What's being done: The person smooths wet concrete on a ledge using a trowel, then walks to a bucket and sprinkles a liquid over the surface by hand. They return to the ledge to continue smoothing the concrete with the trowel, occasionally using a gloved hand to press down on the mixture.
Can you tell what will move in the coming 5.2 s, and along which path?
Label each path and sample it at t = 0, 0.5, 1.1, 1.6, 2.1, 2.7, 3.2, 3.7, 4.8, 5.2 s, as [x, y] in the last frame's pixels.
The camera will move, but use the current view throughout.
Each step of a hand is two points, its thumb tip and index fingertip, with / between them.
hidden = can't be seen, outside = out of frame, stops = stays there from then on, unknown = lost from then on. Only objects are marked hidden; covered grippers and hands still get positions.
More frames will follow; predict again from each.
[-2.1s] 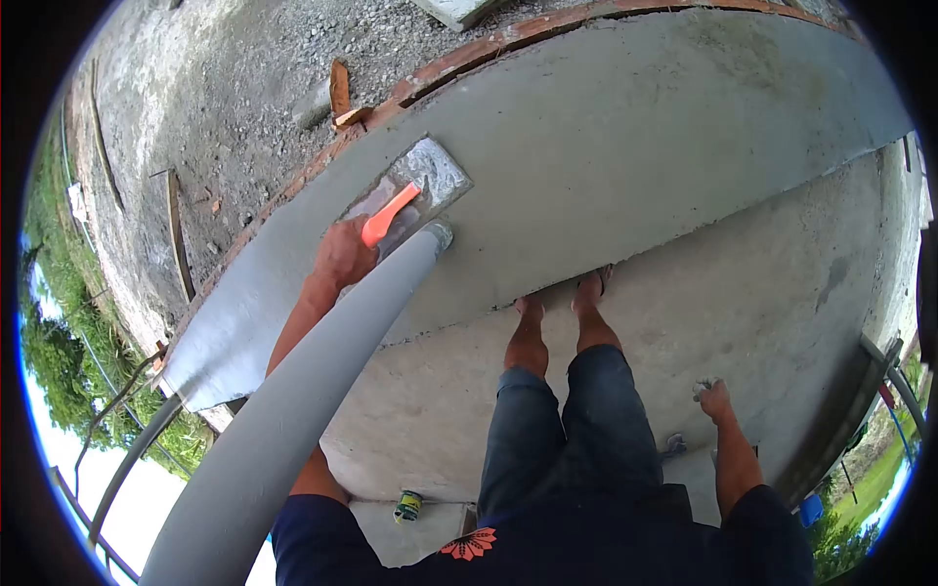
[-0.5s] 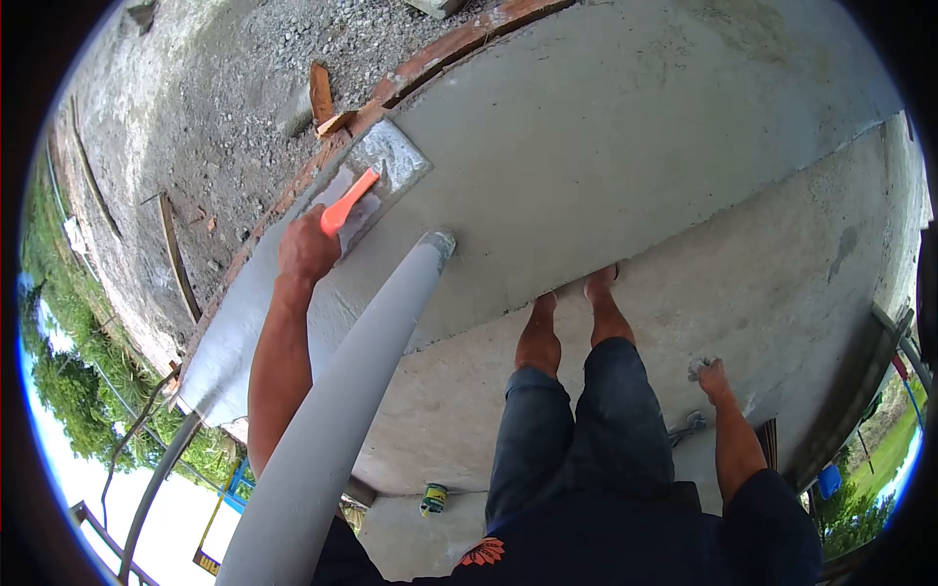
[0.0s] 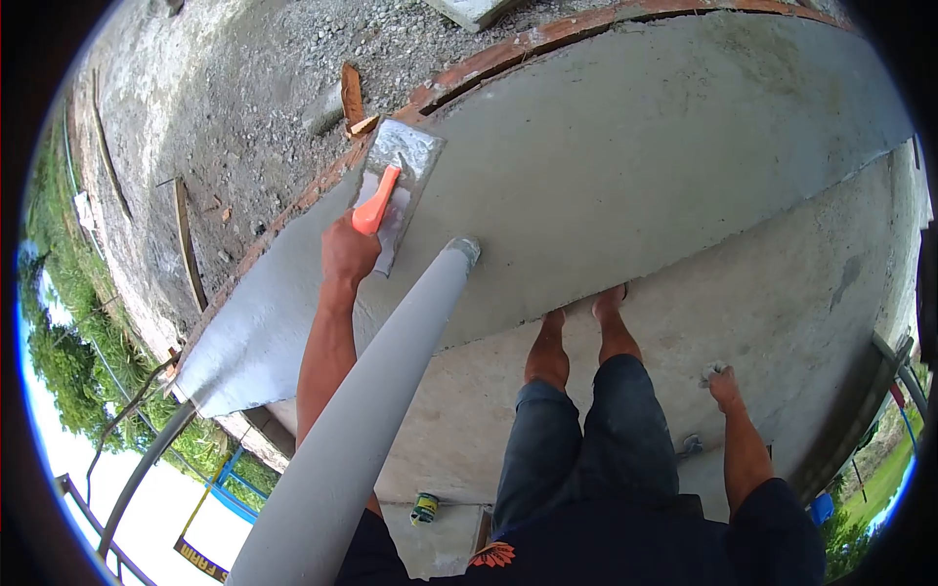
steel trowel with orange handle: [387, 193] [379, 202] [351, 232] [388, 197] [387, 182] [407, 195] [326, 221] [362, 279] [646, 221] [481, 196]
left hand: [365, 229]/[363, 220] [364, 239]/[362, 226] [348, 266]/[349, 257] [346, 226]/[347, 220] [349, 207]/[347, 203] [392, 242]/[385, 228] [320, 245]/[315, 235] [368, 328]/[367, 315] [622, 264]/[611, 256] [500, 218]/[492, 214]
right hand: [708, 372]/[704, 374] [705, 371]/[700, 373] [699, 369]/[698, 366] [710, 359]/[714, 352] [699, 360]/[707, 356] [700, 348]/[707, 346] [697, 352]/[701, 346] [740, 318]/[738, 316] [790, 289]/[786, 282] [797, 286]/[791, 284]

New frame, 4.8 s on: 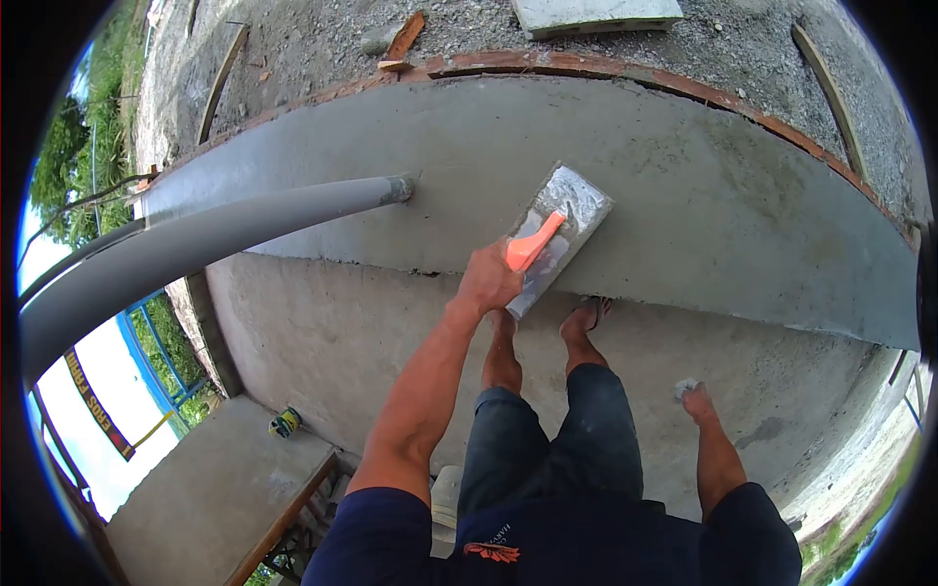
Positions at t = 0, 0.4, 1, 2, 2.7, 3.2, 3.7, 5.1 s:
steel trowel with orange handle: [548, 237] [434, 155] [421, 135] [442, 194] [533, 329] [359, 138] [370, 106] [271, 147]
left hand: [508, 259]/[504, 249] [438, 177]/[436, 173] [431, 145]/[426, 148] [428, 222]/[423, 212] [508, 370]/[503, 340] [322, 151]/[322, 146] [337, 117]/[339, 112] [265, 162]/[267, 161]
right hand: [681, 392]/[682, 385] [689, 392]/[684, 388] [693, 393]/[688, 389] [692, 393]/[693, 386] [691, 404]/[688, 398] [609, 408]/[609, 403] [542, 428]/[540, 422] [536, 419]/[537, 419]

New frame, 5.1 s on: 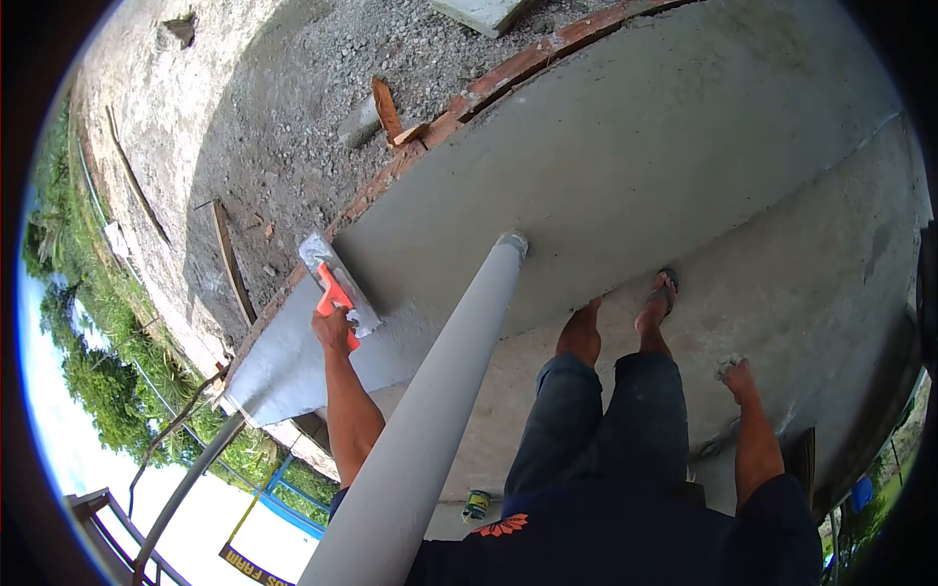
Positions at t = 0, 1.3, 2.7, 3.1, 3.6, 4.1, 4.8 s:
steel trowel with orange handle: [339, 287] [523, 324] [542, 203] [727, 160] [597, 370] [563, 279] [543, 417]
left hand: [343, 305]/[343, 303] [513, 357]/[509, 352] [559, 210]/[545, 211] [728, 187]/[715, 173] [570, 396]/[563, 387] [535, 308]/[530, 293] [565, 439]/[556, 424]
right hand: [724, 368]/[724, 367] [762, 331]/[756, 328] [799, 342]/[794, 339] [788, 358]/[784, 355] [809, 329]/[803, 327] [766, 382]/[761, 379] [788, 365]/[785, 362]

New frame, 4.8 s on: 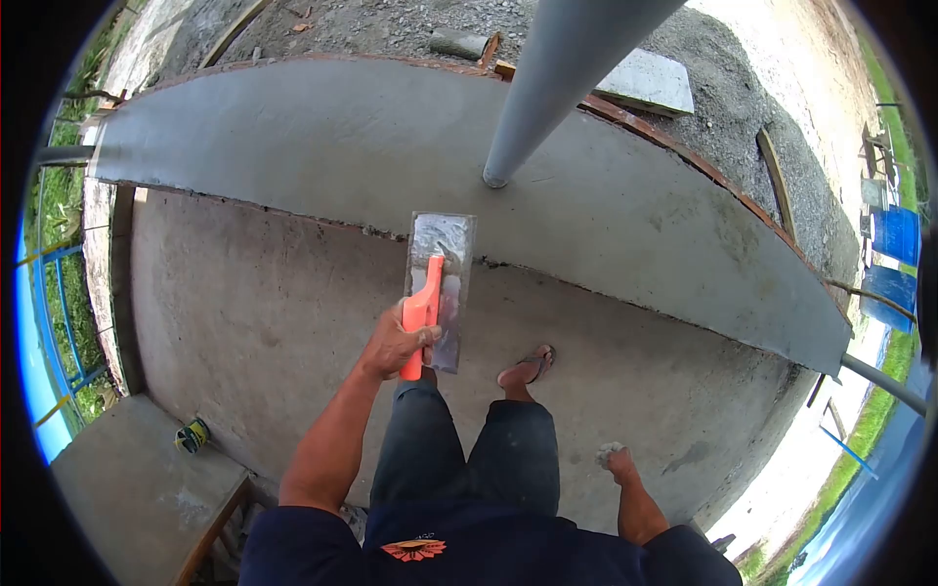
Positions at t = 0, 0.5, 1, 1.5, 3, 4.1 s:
steel trowel with orange handle: [435, 293] [448, 189] [308, 158] [449, 148] [393, 144] [332, 235]
left hand: [442, 328]/[437, 313] [466, 211]/[457, 208] [328, 178]/[324, 181] [433, 172]/[437, 166] [383, 177]/[384, 165] [347, 259]/[340, 255]
right hand: [603, 452]/[600, 449] [590, 434]/[586, 429] [575, 420]/[570, 416] [559, 428]/[557, 424] [600, 412]/[599, 406] [578, 388]/[573, 384]

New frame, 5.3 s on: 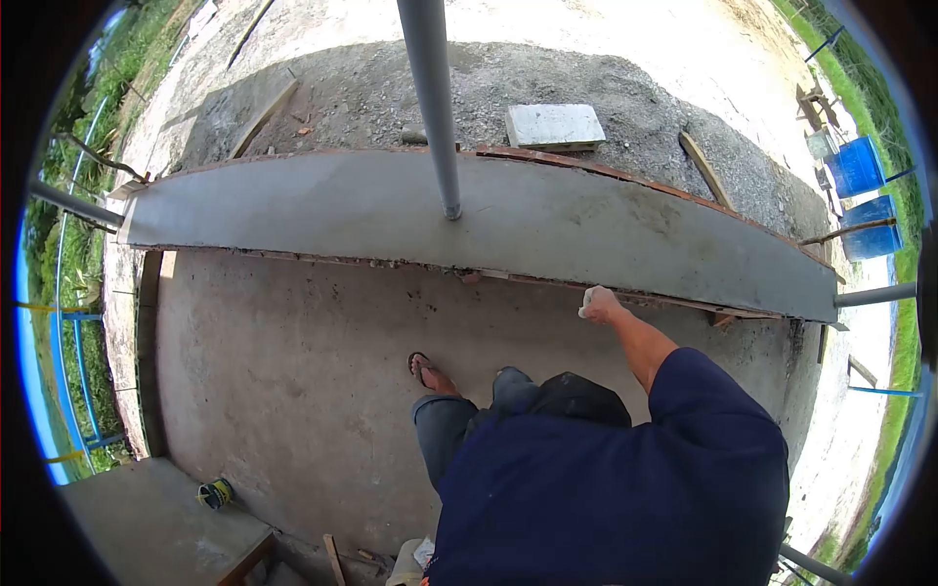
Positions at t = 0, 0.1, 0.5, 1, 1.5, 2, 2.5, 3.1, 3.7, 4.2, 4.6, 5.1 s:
steel trowel with orange handle: hidden hidden hidden outside [433, 542] [580, 310] [603, 194] [724, 243] [742, 273] [721, 229] [740, 261] [780, 291]
left hand: [419, 521]/[418, 520] [424, 516]/[422, 515] [423, 524]/[421, 521] [414, 540]/[412, 534] [438, 549]/[426, 542] [573, 324]/[562, 321] [600, 200]/[593, 201] [717, 246]/[712, 244] [739, 284]/[733, 283] [722, 236]/[719, 236] [742, 270]/[739, 269] [780, 299]/[773, 294]
right hand: [582, 313]/[590, 312] [602, 324]/[607, 320] [606, 391]/[606, 379] [607, 477]/[609, 469] [651, 453]/[650, 446] [726, 440]/[726, 437] [740, 425]/[737, 428] [774, 366]/[771, 365] [765, 381]/[762, 382] [762, 401]/[759, 400] [761, 395]/[759, 394] [757, 401]/[755, 401]

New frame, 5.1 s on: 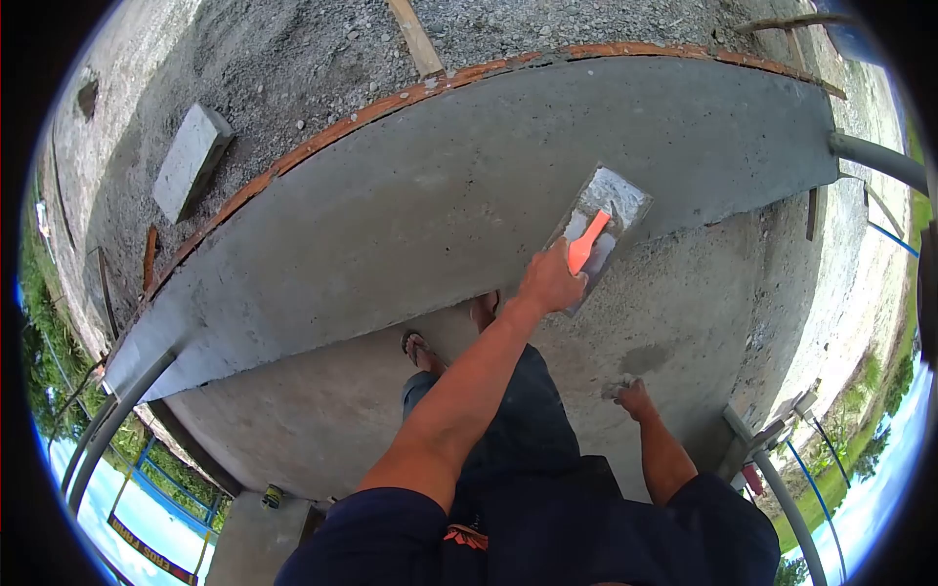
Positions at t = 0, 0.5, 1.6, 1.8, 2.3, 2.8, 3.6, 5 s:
steel trowel with orange handle: [594, 239] [337, 298] [374, 439] [372, 437] [372, 431] [385, 428] [405, 413] [534, 205]
left hand: [582, 275]/[567, 252] [357, 318]/[338, 310] [385, 455]/[376, 449] [383, 453]/[374, 447] [382, 448]/[374, 441] [393, 446]/[384, 439] [416, 431]/[409, 427] [522, 241]/[513, 225]
right hand: [614, 393]/[613, 390] [613, 361]/[614, 355] [455, 283]/[450, 260] [457, 277]/[449, 257] [447, 265]/[445, 260] [509, 275]/[505, 253] [489, 195]/[474, 181] [639, 362]/[647, 365]

